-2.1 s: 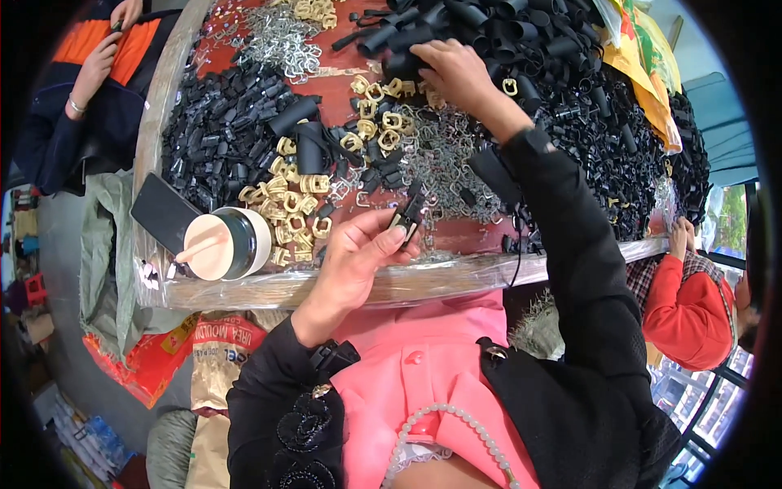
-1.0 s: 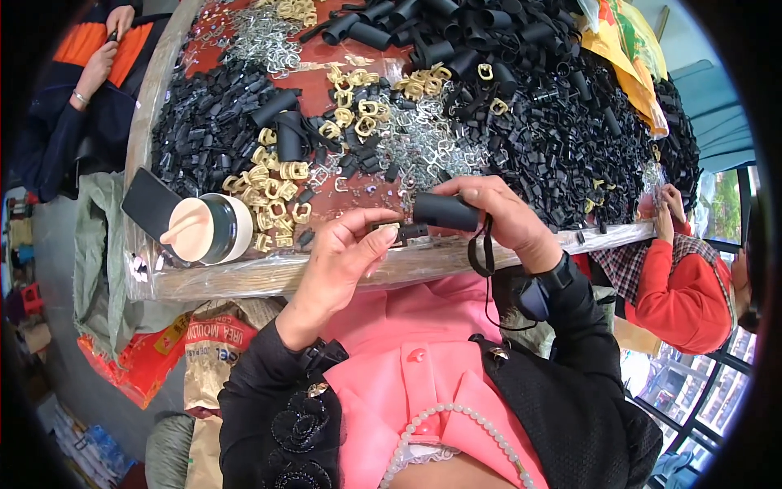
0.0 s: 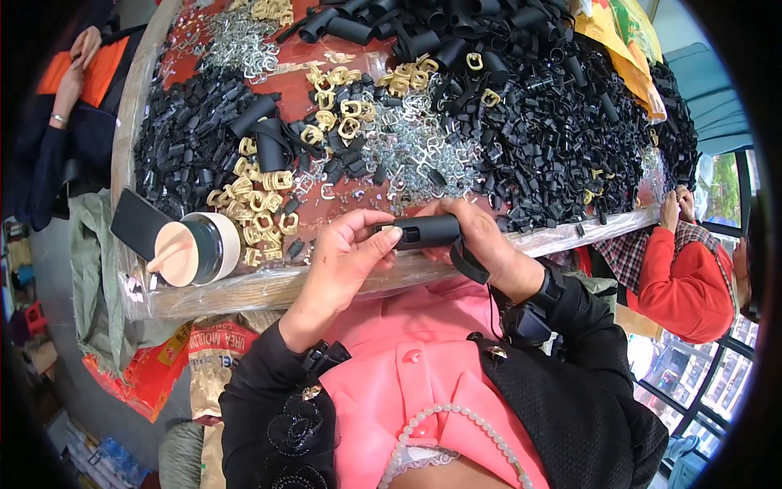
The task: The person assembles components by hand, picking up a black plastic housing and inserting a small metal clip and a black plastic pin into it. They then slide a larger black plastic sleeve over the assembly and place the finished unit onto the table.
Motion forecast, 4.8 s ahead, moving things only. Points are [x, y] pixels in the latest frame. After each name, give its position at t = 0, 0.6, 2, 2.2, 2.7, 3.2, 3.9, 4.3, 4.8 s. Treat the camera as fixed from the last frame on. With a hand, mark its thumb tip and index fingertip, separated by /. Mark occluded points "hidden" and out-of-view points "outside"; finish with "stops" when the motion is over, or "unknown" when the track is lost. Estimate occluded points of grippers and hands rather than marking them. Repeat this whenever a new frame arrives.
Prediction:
black plastic sleeve: [426, 231] [424, 247] hidden hidden hidden hidden hidden hidden hidden
black plastic housing: hidden hidden hidden [499, 222] [369, 226] [382, 230] [398, 228] stops
left hand: [394, 232]/[393, 219] [397, 229]/[386, 192] [521, 194]/[510, 171] [504, 204]/[498, 188] [362, 232]/[377, 208] [361, 234]/[380, 212] [380, 236]/[394, 213] stops
right hand: [448, 201]/[418, 228] [449, 274]/[384, 211] [540, 158]/[545, 142] [514, 213]/[509, 193] [471, 221]/[467, 211] [469, 226]/[463, 217] [465, 236]/[462, 226] [465, 236]/[460, 228] [460, 230]/[460, 222]

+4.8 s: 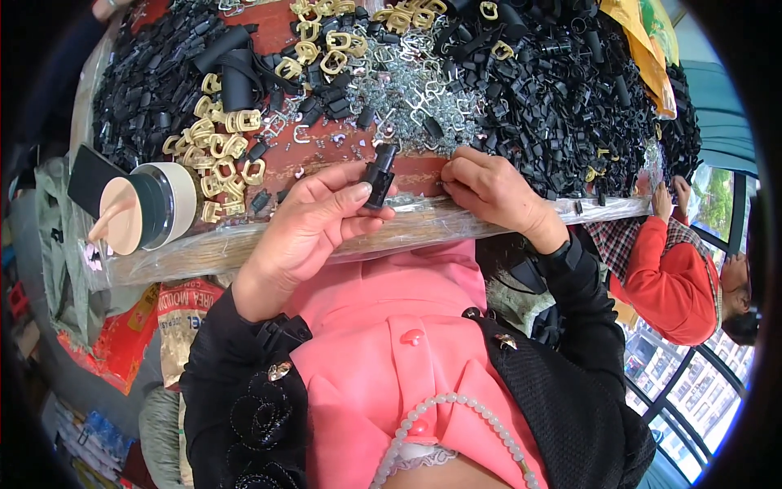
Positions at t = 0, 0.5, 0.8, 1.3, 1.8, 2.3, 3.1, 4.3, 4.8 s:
black plastic housing: [380, 176] [415, 201] [409, 196] [404, 182] [404, 178] [401, 188] [396, 187] [362, 152] [356, 151]
left hand: [362, 187]/[380, 167] [396, 215]/[414, 185] [391, 212]/[411, 181] [383, 194]/[404, 172] [389, 184]/[400, 171] [395, 189]/[405, 184] [389, 185]/[404, 181] [338, 167]/[359, 156] [336, 164]/[357, 152]
right hand: [452, 188]/[454, 179] [422, 198]/[423, 203] [417, 202]/[398, 173] [420, 184]/[421, 188] [417, 197]/[417, 192] [416, 202]/[417, 195] [412, 198]/[411, 190] [470, 92]/[473, 78] [459, 80]/[467, 82]

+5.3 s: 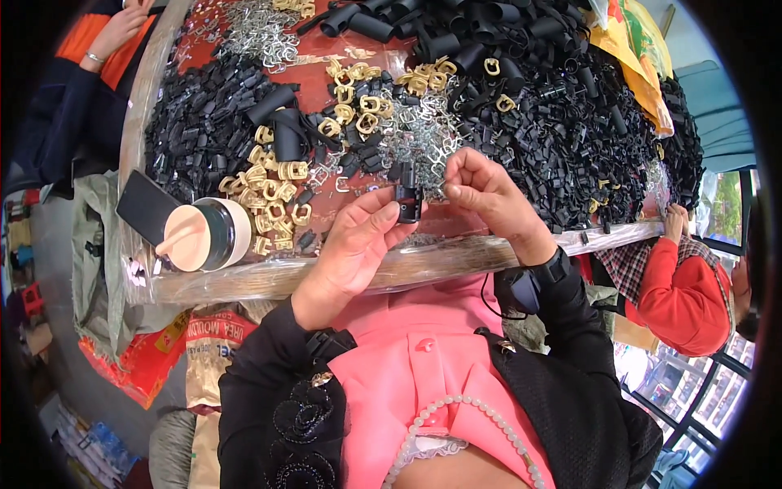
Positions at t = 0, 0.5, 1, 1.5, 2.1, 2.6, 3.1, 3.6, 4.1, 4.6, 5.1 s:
black plastic housing: [408, 196] [406, 193] [397, 188] [421, 210] [416, 219] [367, 227] [376, 194] [398, 200] [392, 198] [410, 221] [404, 224]
small metal clip: [442, 188] [426, 198] hidden hidden hidden hidden hidden hidden hidden hidden hidden
gold collar piece: hidden hidden hidden hidden hidden hidden [404, 186] [422, 218] [427, 217] [413, 230] [403, 234]
left hand: [393, 205]/[406, 191] [394, 206]/[406, 187] [382, 199]/[394, 183] [404, 217]/[419, 206] [403, 238]/[414, 223] [357, 241]/[369, 225] [367, 209]/[383, 194] [387, 213]/[403, 201] [379, 210]/[397, 200] [396, 231]/[409, 218] [395, 237]/[407, 226]
right hand: [450, 185]/[452, 180] [434, 197]/[436, 196] [436, 200]/[441, 208] [441, 220]/[446, 214] [428, 244]/[436, 231] [377, 132]/[375, 122] [406, 189]/[404, 189] [410, 238]/[415, 206] [427, 226]/[429, 210] [423, 222]/[424, 222] [459, 205]/[463, 198]

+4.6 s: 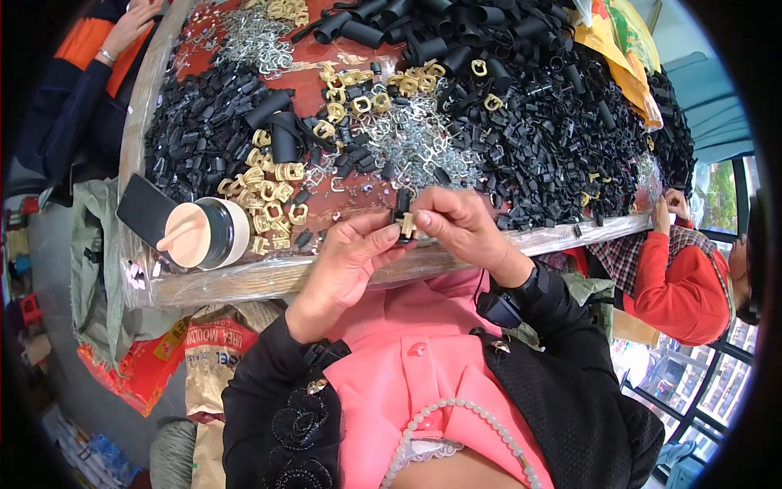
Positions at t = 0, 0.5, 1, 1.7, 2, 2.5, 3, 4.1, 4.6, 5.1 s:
black plastic housing: [403, 216] [398, 220] [397, 219] [409, 206] [412, 208] [415, 211] [405, 207] [408, 223] [385, 201] hidden
small black plastic insert: hidden hidden hidden [444, 196] [418, 222] [418, 226] hidden hidden hidden hidden
black plastic sleeve: hidden hidden hidden hidden hidden hidden hidden [446, 223] [424, 203] [454, 238]
left hand: [390, 226]/[403, 214] [389, 232]/[401, 223] [387, 231]/[398, 221] [400, 216]/[410, 207] [401, 218]/[411, 209] [405, 222]/[416, 217] [400, 215]/[409, 204] [414, 223]/[419, 207] [408, 218]/[382, 168] [431, 245]/[395, 182]
right hand: [416, 216]/[417, 217] [451, 201]/[454, 194] [491, 165]/[490, 156] [449, 204]/[445, 181] [417, 238]/[424, 208] [415, 245]/[422, 217] [495, 81]/[506, 68] [459, 227]/[452, 207] [435, 224]/[436, 181] [472, 273]/[422, 214]

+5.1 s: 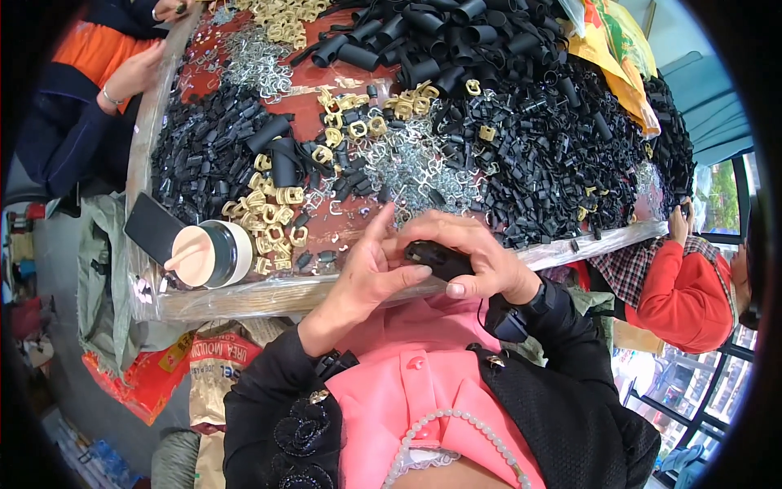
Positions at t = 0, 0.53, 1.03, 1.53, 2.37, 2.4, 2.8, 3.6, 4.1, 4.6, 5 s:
black plastic sleeve: [441, 260] [580, 329] hidden hidden hidden hidden hidden hidden hidden hidden hidden
black plastic housing: hidden hidden hidden [421, 261] [334, 254] [338, 253] [387, 249] [406, 251] [400, 239] [395, 236] [403, 225]
small metal clip: hidden hidden hidden hidden hidden hidden hidden hidden hidden [468, 182] [422, 236]
left hand: [422, 266]/[389, 205] [389, 237]/[377, 193] [437, 238]/[436, 217] [413, 255]/[433, 241] [335, 266]/[347, 238] [336, 263]/[349, 236] [370, 253]/[389, 238] [397, 261]/[411, 249] [388, 247]/[399, 238] [385, 245]/[395, 234] [387, 234]/[400, 222]
right hand: [457, 294]/[412, 238] [575, 321]/[582, 307] [555, 146]/[559, 130] [431, 266]/[415, 241] [394, 224]/[396, 218] [395, 226]/[397, 221] [405, 258]/[405, 252] [416, 264]/[415, 258] [463, 184]/[465, 176] [467, 181]/[470, 193] [426, 231]/[429, 241]

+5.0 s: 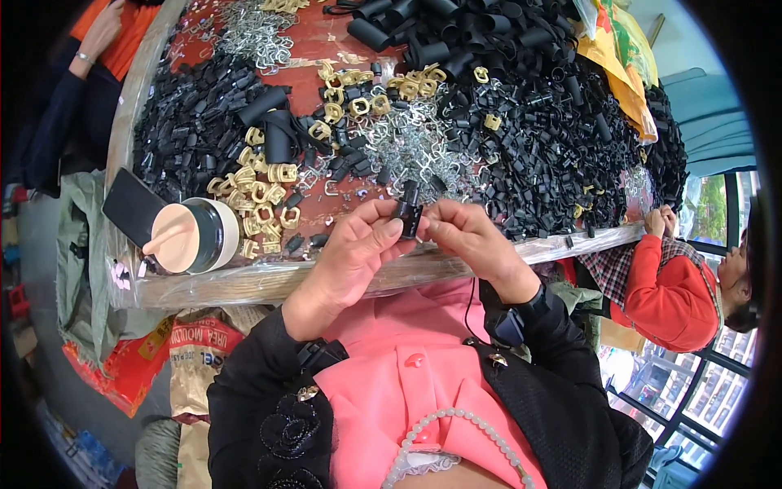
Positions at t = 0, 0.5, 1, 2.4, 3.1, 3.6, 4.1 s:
black plastic housing: [408, 210] [401, 216] [416, 225] [404, 213] [400, 207] [407, 205] [415, 210]
left hand: [391, 220]/[405, 208] [381, 222]/[402, 214] [400, 236]/[415, 223] [391, 228]/[406, 218] [385, 219]/[399, 209] [386, 220]/[401, 208] [401, 224]/[413, 213]
right hand: [431, 219]/[432, 229] [430, 235]/[433, 229] [435, 239]/[437, 229] [447, 203]/[451, 179] [502, 140]/[504, 133] [424, 217]/[426, 222] [430, 220]/[432, 224]

